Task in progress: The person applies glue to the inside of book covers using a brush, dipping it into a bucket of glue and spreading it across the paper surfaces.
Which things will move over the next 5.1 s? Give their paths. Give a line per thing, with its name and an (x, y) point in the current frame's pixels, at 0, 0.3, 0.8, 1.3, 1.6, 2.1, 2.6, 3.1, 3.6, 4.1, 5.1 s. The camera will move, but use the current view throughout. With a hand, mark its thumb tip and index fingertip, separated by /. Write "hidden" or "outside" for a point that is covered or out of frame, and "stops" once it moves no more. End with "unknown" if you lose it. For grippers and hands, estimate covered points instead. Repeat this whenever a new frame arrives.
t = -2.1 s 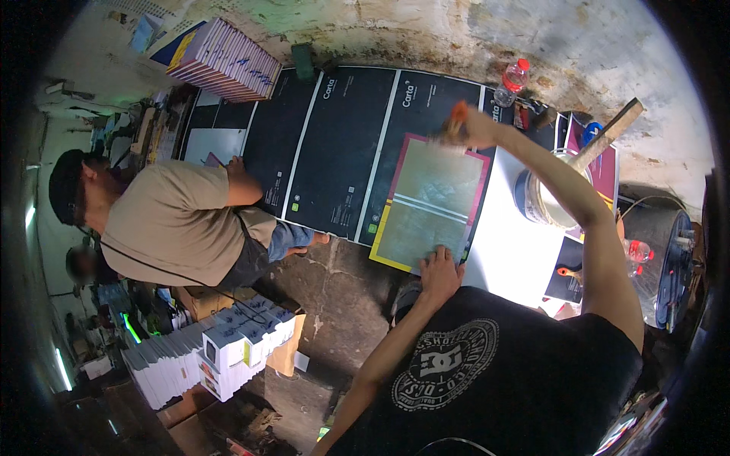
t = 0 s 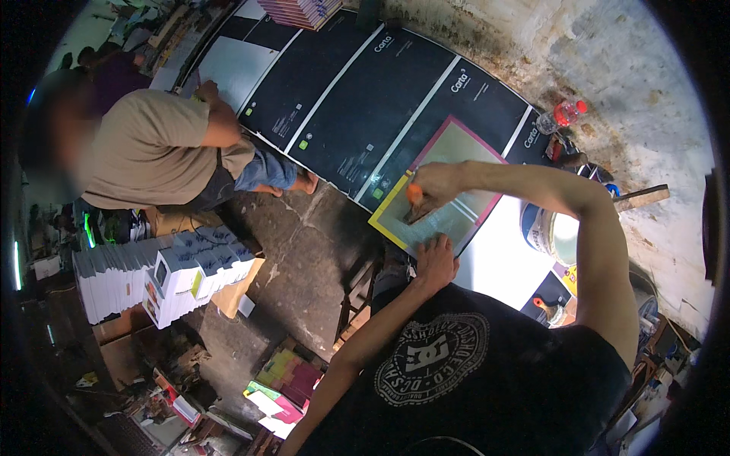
wide glue brush with orange handle: (417, 199) (436, 143) (457, 101) (445, 211) (424, 156) (381, 214) (375, 226) (370, 246) (395, 213) (370, 269) (444, 227)
left hand: (456, 261)/(445, 243) (453, 256)/(444, 243) (452, 257)/(443, 243) (480, 127)/(471, 132) (502, 146)/(480, 154) (500, 155)/(483, 149) (496, 159)/(483, 141) (494, 158)/(487, 143) (495, 159)/(487, 143) (469, 159)/(473, 144) (385, 222)/(399, 192)
right hand: (414, 199)/(421, 187) (432, 163)/(441, 154) (455, 103)/(465, 99) (449, 212)/(447, 199) (415, 160)/(416, 149) (379, 225)/(382, 206) (371, 234)/(375, 216) (371, 251)/(375, 230) (393, 220)/(397, 197) (370, 279)/(375, 267) (446, 218)/(444, 231)

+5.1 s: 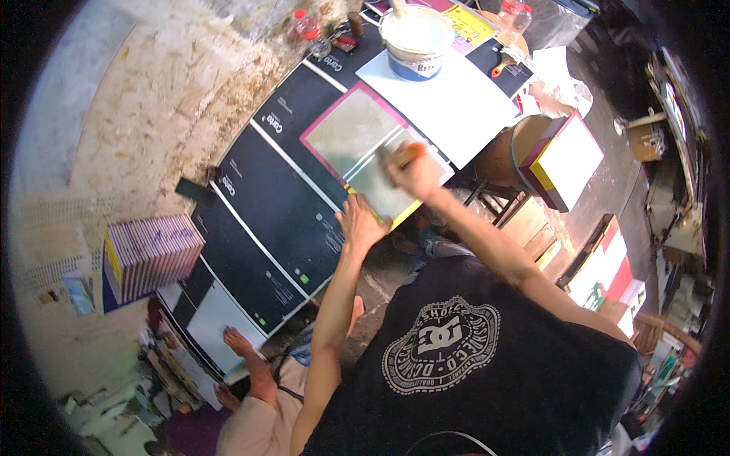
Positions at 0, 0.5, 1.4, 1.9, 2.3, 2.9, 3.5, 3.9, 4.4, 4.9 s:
wide glue brush with orange handle: (399, 158) (424, 158) (395, 119) (361, 114) (328, 96) (279, 112) (277, 121) (380, 121) (511, 100) (553, 133)
book cover with magenta and yellow edges: (374, 154) (374, 154) (374, 154) (374, 154) (374, 154) (374, 154) (374, 154) (374, 154) (375, 151) (303, 226)
left hand: (389, 216)/(363, 197) (386, 215)/(360, 194) (379, 208)/(349, 190) (415, 200)/(386, 182) (416, 202)/(386, 185) (416, 203)/(388, 185) (391, 198)/(360, 191) (388, 201)/(354, 193) (348, 172)/(333, 179) (283, 245)/(278, 246)
right hand: (389, 156)/(404, 160) (419, 150)/(428, 161) (386, 113)/(399, 120) (360, 113)/(362, 104) (330, 105)/(326, 99) (280, 125)/(282, 116) (279, 129)/(287, 124) (375, 122)/(380, 120) (503, 93)/(509, 95) (552, 126)/(553, 125)

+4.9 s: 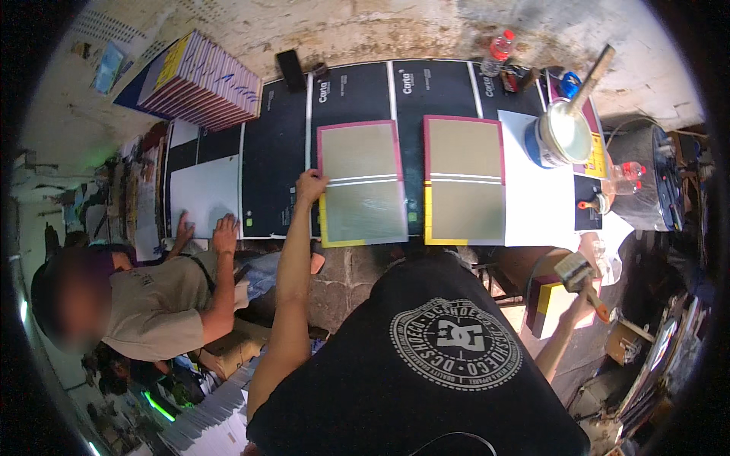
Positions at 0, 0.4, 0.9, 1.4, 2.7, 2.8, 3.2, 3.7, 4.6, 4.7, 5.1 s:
wide glue brush with orange handle: (583, 283) (620, 227) (600, 136) (589, 121) (483, 162) (492, 180) (488, 223) (607, 161) (586, 120) (579, 109) (518, 122)
book cover with magenta and yellow edges: (362, 180) (312, 190) (231, 177) stops
left hand: (329, 179)/(322, 175) (271, 180)/(260, 178) (264, 203)/(252, 197) (339, 298)/(338, 296) (433, 246)/(433, 206) (435, 246)/(432, 204) (437, 247)/(433, 205) (437, 244)/(434, 204) (556, 312)/(572, 291) (565, 312)/(579, 284) (562, 310)/(577, 288)
right hand: (587, 279)/(587, 278) (629, 233)/(626, 227) (601, 129)/(602, 132) (592, 109)/(591, 119) (483, 165)/(483, 156) (487, 184)/(486, 175) (488, 234)/(487, 227) (601, 152)/(597, 158) (577, 98)/(585, 109) (571, 95)/(581, 104) (511, 115)/(525, 117)

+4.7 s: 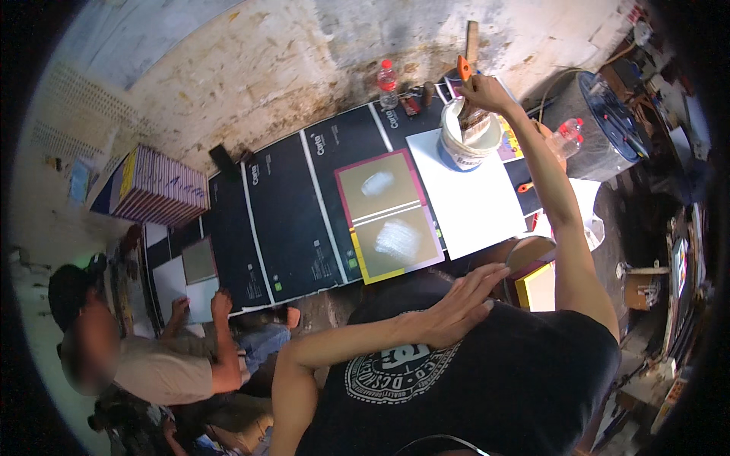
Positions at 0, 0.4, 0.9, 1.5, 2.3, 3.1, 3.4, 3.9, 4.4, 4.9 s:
wide glue brush with orange handle: (471, 99) (407, 141) (384, 188) (500, 191) (494, 189) (465, 181) (453, 178) (392, 187) (362, 201) (391, 218)
left hand: (488, 304)/(507, 269) (478, 303)/(507, 274) (389, 277)/(369, 247) (402, 302)/(451, 275) (464, 338)/(495, 296) (479, 324)/(494, 273) (442, 288)/(427, 242) (384, 284)/(362, 254) stops
right hand: (457, 90)/(473, 93) (396, 139)/(414, 134) (378, 188)/(374, 171) (501, 184)/(499, 181) (464, 162)/(459, 158) (424, 158)/(419, 153) (464, 170)/(454, 162) (383, 186)/(392, 182) (362, 200)/(361, 192) (386, 212)/(399, 217)

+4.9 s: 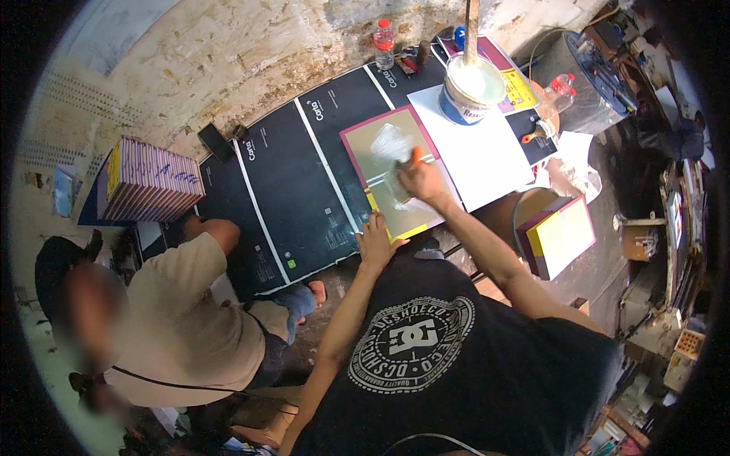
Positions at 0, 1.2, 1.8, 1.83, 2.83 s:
wide glue brush with orange handle: (407, 173) (470, 187) (450, 150) (455, 144) (397, 85)
right hand: (403, 166)/(414, 172) (464, 186)/(471, 193) (440, 152)/(449, 150) (445, 145)/(454, 144) (385, 91)/(396, 91)

